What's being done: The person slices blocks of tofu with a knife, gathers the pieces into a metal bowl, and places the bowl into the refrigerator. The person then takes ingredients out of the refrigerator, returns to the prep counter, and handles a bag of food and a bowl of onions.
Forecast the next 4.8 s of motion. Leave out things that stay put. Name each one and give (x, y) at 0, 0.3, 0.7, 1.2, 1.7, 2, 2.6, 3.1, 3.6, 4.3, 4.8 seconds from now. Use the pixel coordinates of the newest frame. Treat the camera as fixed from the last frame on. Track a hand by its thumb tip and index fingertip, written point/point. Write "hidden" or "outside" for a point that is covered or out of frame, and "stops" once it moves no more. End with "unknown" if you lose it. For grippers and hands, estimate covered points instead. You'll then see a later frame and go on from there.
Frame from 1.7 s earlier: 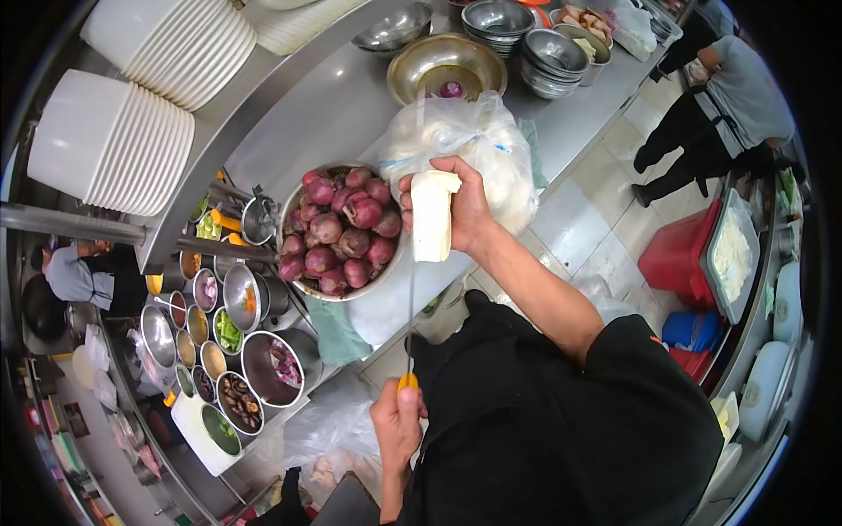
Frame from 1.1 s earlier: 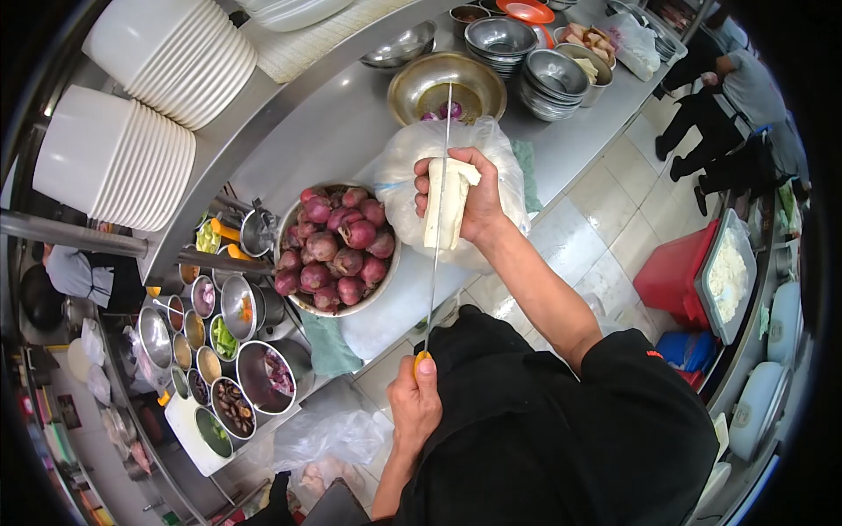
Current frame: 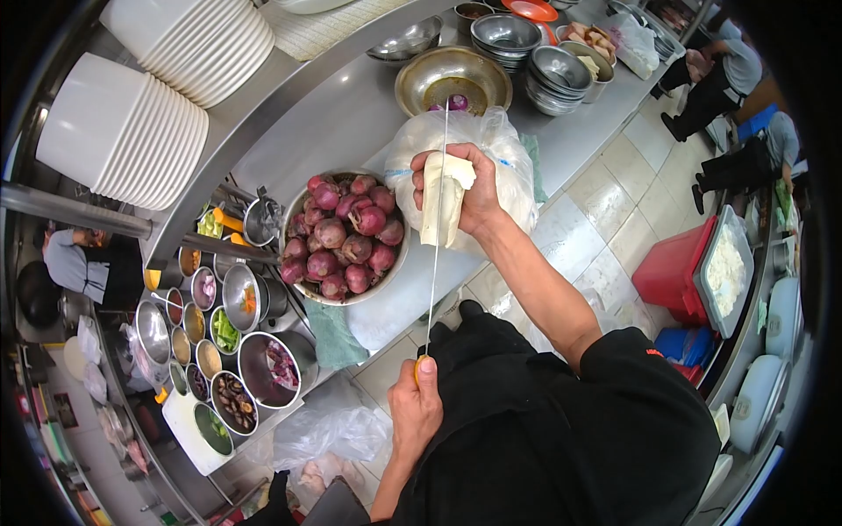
yellow-handled knife: (435, 260) (436, 261) (433, 265) (432, 267) (509, 213) (564, 158) (599, 149) (602, 157) (565, 186) (571, 129) (591, 90)
block of tofu: (443, 200) (444, 204) (442, 208) (426, 184) (512, 116) (551, 86) (577, 86) (588, 87) (598, 85) (599, 93) (603, 63)
left hand: (427, 359)/(427, 378) (425, 351)/(426, 372) (427, 333)/(426, 353) (400, 316)/(428, 354) (472, 254)/(497, 297) (540, 189)/(574, 227) (580, 153)/(612, 185) (587, 169)/(621, 204) (572, 219)/(586, 273) (571, 172)/(567, 210) (603, 119)/(606, 149)
right hand: (453, 147)/(413, 165) (454, 149)/(413, 170) (454, 151)/(411, 174) (439, 179)/(413, 159) (521, 112)/(499, 95) (562, 79)/(542, 75) (586, 78)/(561, 73) (593, 80)/(571, 73) (611, 67)/(585, 67) (621, 76)/(591, 70) (615, 49)/(596, 45)

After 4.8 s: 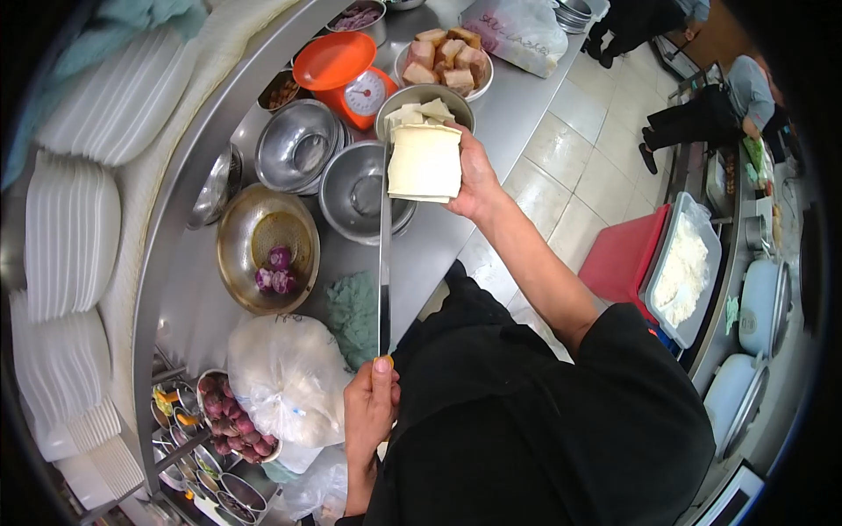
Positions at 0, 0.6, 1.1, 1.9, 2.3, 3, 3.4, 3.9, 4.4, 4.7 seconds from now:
yellow-handled knife: (385, 263) (407, 214) (394, 193) (461, 167) (457, 178) (455, 174) (452, 166) (450, 164) (447, 160) (448, 156)
block of tofu: (425, 163) (430, 126) (444, 125) (444, 111) (437, 113) (433, 110) (434, 111) (441, 97) (446, 100) (449, 105)
left hand: (380, 359)/(396, 381) (416, 301)/(432, 332) (407, 305)/(414, 327) (489, 253)/(498, 283) (483, 262)/(492, 292) (481, 261)/(494, 299) (475, 243)/(486, 282) (464, 228)/(472, 266) (457, 225)/(458, 260) (455, 219)/(453, 255)
right hand: (447, 120)/(411, 126) (447, 96)/(413, 103) (452, 84)/(419, 101) (456, 108)/(422, 105) (448, 112)/(415, 109) (445, 114)/(415, 105) (446, 114)/(414, 104) (452, 94)/(419, 93) (458, 95)/(428, 94) (460, 96)/(430, 97)

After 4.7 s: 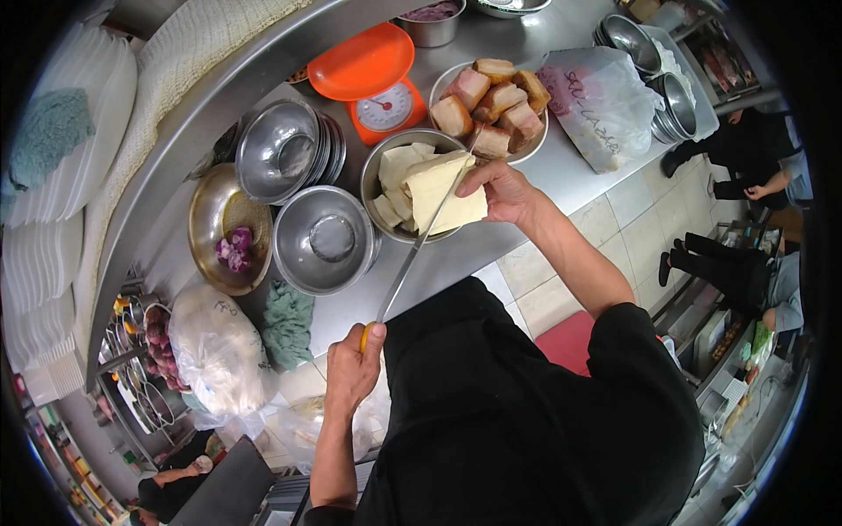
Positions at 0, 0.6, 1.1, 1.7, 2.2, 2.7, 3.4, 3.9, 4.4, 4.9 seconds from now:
yellow-handled knife: (418, 243) (393, 235) (418, 225) (402, 250) (402, 245) (414, 222) (408, 248) (388, 286) (343, 273) (328, 274)
block of tofu: (446, 193) (438, 184) (428, 175) (418, 181) (424, 180) (428, 171) (424, 179) (467, 166) (442, 186) (441, 182)
left hand: (381, 325)/(371, 344) (366, 337)/(378, 361) (395, 326)/(407, 352) (371, 343)/(381, 362) (366, 332)/(374, 362) (380, 306)/(386, 338) (389, 309)/(408, 337) (379, 333)/(400, 351) (340, 355)/(371, 375) (329, 368)/(361, 385)
right hand: (462, 192)/(432, 169) (467, 149)/(431, 146) (470, 154)/(434, 136) (463, 169)/(434, 144) (468, 170)/(447, 146) (482, 163)/(456, 135) (417, 179)/(418, 149) (459, 161)/(451, 140) (430, 155)/(407, 172) (433, 198)/(428, 170)

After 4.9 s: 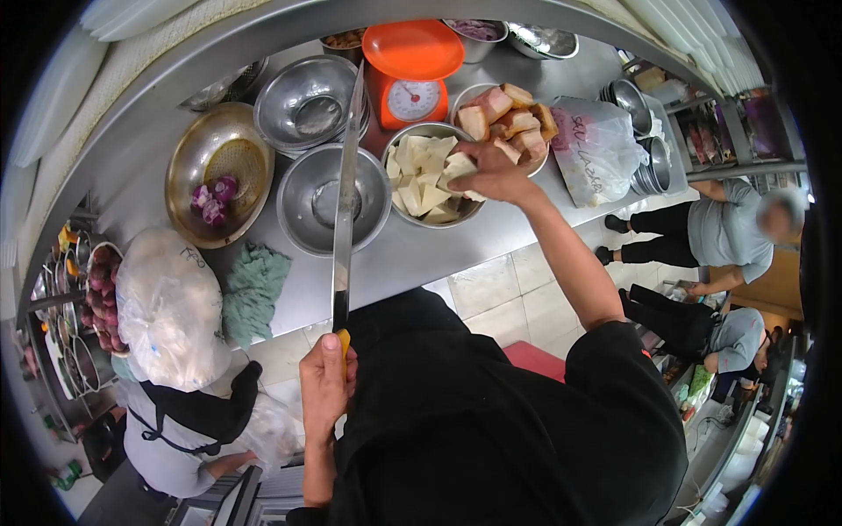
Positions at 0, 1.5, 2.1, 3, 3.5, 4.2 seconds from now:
yellow-handled knife: (345, 230) (159, 382) (190, 349) (282, 279) (289, 229) hidden
block of tofu: (460, 175) (440, 178) (440, 178) (440, 178) (440, 178) hidden
left hand: (328, 332)/(352, 360) (196, 440)/(219, 448) (196, 426)/(212, 440) (296, 307)/(290, 320) (302, 253)/(294, 251) (315, 447)/(322, 448)
right hand: (452, 187)/(450, 161) (205, 307)/(194, 278) (233, 319)/(232, 288) (357, 337)/(350, 320) (331, 341)/(312, 328) (259, 493)/(242, 489)

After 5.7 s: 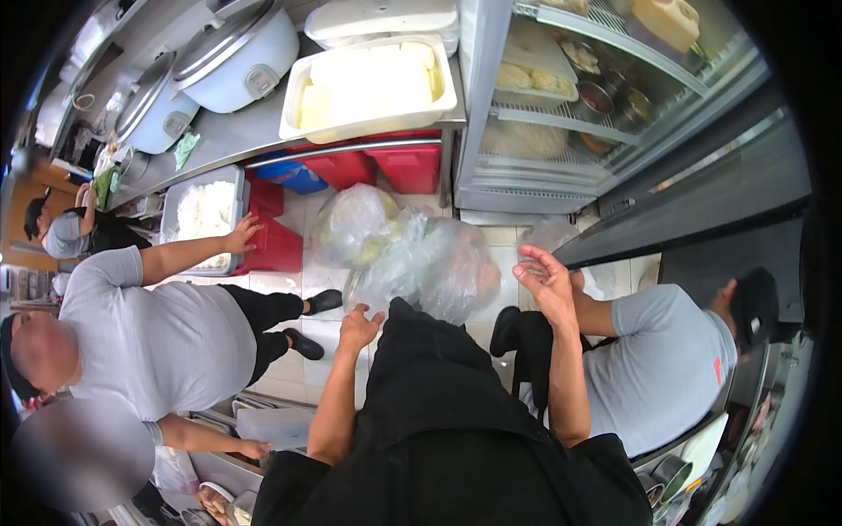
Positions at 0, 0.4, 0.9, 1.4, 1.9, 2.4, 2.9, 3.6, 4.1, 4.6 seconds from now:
block of tofu: (335, 72) (335, 72) (335, 72) (280, 84) (281, 79) (281, 79) (268, 67) (299, 287) (230, 524) outside
left hand: (382, 316)/(366, 310) (376, 309)/(363, 307) (359, 327)/(357, 333) (364, 330)/(368, 337) (367, 327)/(371, 334) (366, 335)/(371, 342) (367, 347)/(373, 356) (328, 339)/(343, 340) (266, 460)/(261, 447) outside
right hand: (515, 271)/(521, 251) (414, 143)/(416, 123) (312, 82)/(303, 83) (328, 77)/(319, 82) (324, 70)/(312, 75) (327, 64)/(317, 71) (327, 47)/(315, 29) (366, 202)/(367, 191) (261, 447)/(256, 434) (239, 506)/(257, 516)

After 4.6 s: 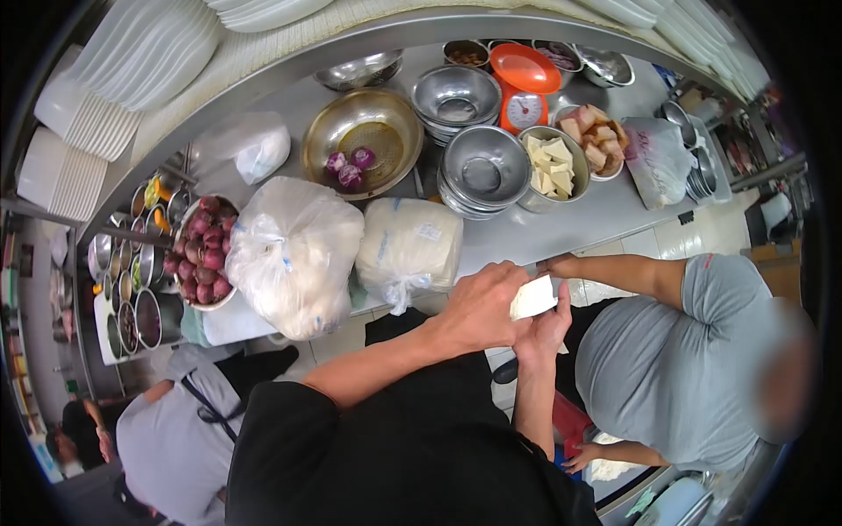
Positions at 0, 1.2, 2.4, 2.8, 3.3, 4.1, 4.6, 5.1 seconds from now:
yellow-handled knife: hidden hidden hidden (426, 161) (461, 226) (437, 194) (404, 259) (554, 193)
block of tofu: (531, 299) (586, 254) (612, 210) (614, 214) (609, 208) (613, 210) (609, 191) (606, 177)
left hand: (524, 317)/(526, 281) (466, 304)/(455, 289) (468, 251)/(437, 236) (448, 216)/(436, 207) (465, 251)/(442, 249) (450, 211)/(452, 216) (449, 322)/(443, 328) (512, 247)/(503, 279)
right hand: (567, 284)/(537, 272) (599, 225)/(585, 223) (606, 179)/(596, 184) (612, 184)/(598, 189) (607, 180)/(594, 185) (608, 179)/(595, 183) (609, 166)/(598, 169) (615, 153)/(601, 152)

